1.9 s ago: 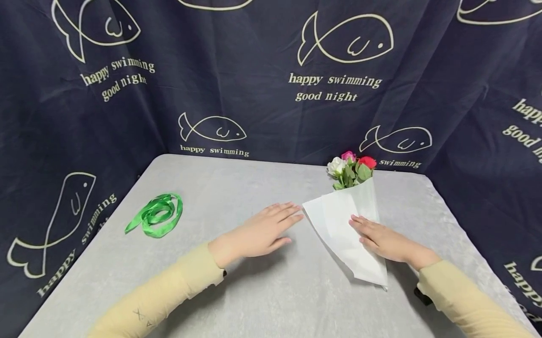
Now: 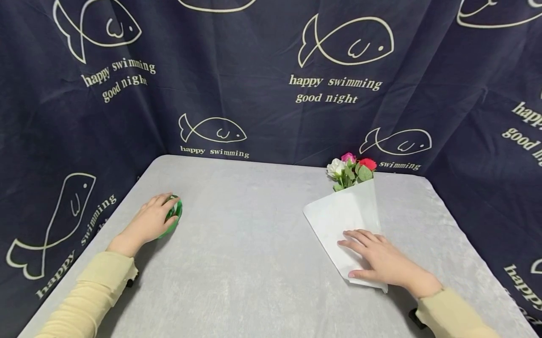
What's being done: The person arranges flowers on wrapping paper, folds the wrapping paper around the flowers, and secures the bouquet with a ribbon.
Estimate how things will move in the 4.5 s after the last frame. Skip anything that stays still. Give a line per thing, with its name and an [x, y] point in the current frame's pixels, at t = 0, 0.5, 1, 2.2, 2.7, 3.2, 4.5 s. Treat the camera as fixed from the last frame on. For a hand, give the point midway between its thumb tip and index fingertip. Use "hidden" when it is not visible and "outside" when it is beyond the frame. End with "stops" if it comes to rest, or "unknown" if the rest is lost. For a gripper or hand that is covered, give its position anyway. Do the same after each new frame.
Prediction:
green satin ribbon: [173, 219] [171, 213] [185, 211] [219, 210] [239, 205] [255, 203] [283, 213]
left hand: [182, 208] [180, 214] [183, 216] [232, 190] [254, 182] [271, 182] [293, 195]
right hand: [349, 260] [349, 264] [350, 264] [335, 230] [329, 220] [312, 199] [312, 200]

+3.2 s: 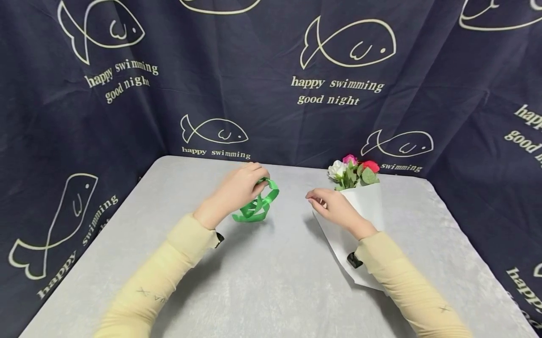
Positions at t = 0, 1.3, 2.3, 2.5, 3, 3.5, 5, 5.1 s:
green satin ribbon: [258, 204] [286, 214] [292, 216] [291, 216] [287, 209] [285, 224] [275, 219] [275, 221]
left hand: [273, 183] [295, 196] [270, 194] [264, 194] [231, 191] [210, 207] [296, 198] [294, 197]
right hand: [313, 200] [313, 201] [321, 197] [322, 197] [327, 197] [322, 198] [316, 201] [317, 201]

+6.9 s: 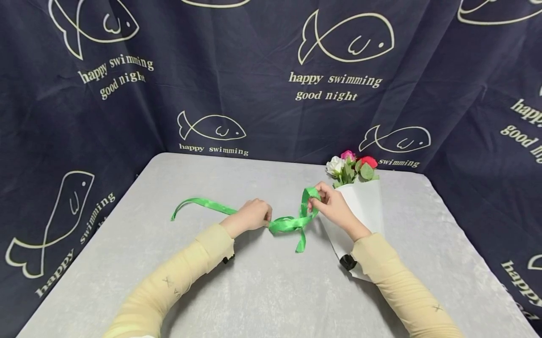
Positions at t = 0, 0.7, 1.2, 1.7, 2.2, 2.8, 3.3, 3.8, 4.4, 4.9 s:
green satin ribbon: [281, 224] [276, 207] [268, 198] [273, 208] [276, 210] [274, 208] [274, 207] [276, 213] stops
left hand: [274, 223] [240, 204] [226, 202] [244, 211] [241, 222] [229, 216] [224, 200] [218, 201] [186, 196] [249, 205]
right hand: [317, 199] [322, 189] [325, 188] [330, 184] [335, 189] [336, 200] [336, 206] stops

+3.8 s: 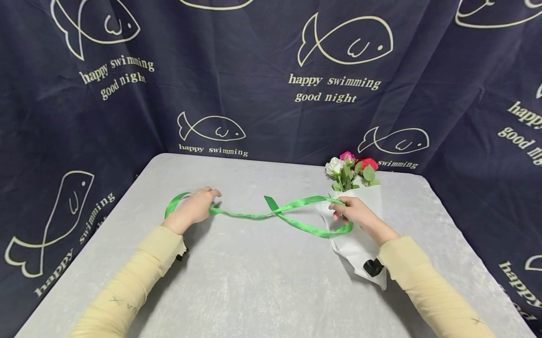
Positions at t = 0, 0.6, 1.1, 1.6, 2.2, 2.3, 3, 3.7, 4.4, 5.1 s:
green satin ribbon: [275, 213] [277, 215] [277, 214] [280, 215] [280, 215] [281, 214] [286, 215] [288, 217] [289, 217] [290, 224]
left hand: [218, 202] [186, 197] [249, 205] [283, 228] [282, 232] [282, 232] [280, 232] [279, 232] [274, 232] [278, 236]
right hand: [336, 209] [340, 208] [336, 208] [336, 207] [344, 207] [348, 208] [371, 202] [389, 197] [418, 183] [427, 193]

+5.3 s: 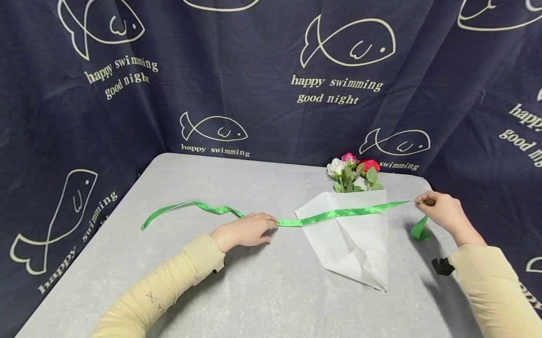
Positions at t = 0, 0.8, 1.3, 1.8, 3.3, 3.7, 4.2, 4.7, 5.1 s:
green satin ribbon: [292, 223] [294, 223] [315, 224] [290, 227] stops
rose bouquet in white wrapping paper: [353, 221] [353, 221] [353, 221] [353, 221] [364, 218] [366, 217] [362, 218] stops
left hand: [279, 236] [289, 232] [318, 226] [335, 255] [375, 272] [377, 272] [378, 273] [372, 270] [359, 268]
right hand: [423, 203] [390, 201] [369, 208] [360, 243] [381, 253] [378, 246] [386, 251] [376, 252] [376, 253]

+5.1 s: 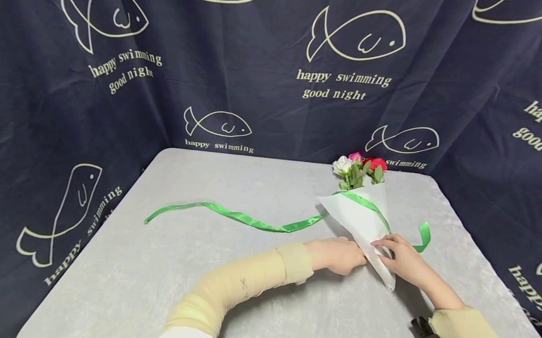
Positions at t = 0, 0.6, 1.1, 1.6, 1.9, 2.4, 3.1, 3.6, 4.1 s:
left hand: [363, 268] [385, 266] [390, 284] [388, 289] [388, 288] [387, 289] [385, 289] [384, 288] [343, 236]
right hand: [381, 253] [382, 254] [385, 248] [396, 208] [389, 208] [383, 219] [372, 221] [372, 224] [381, 218]

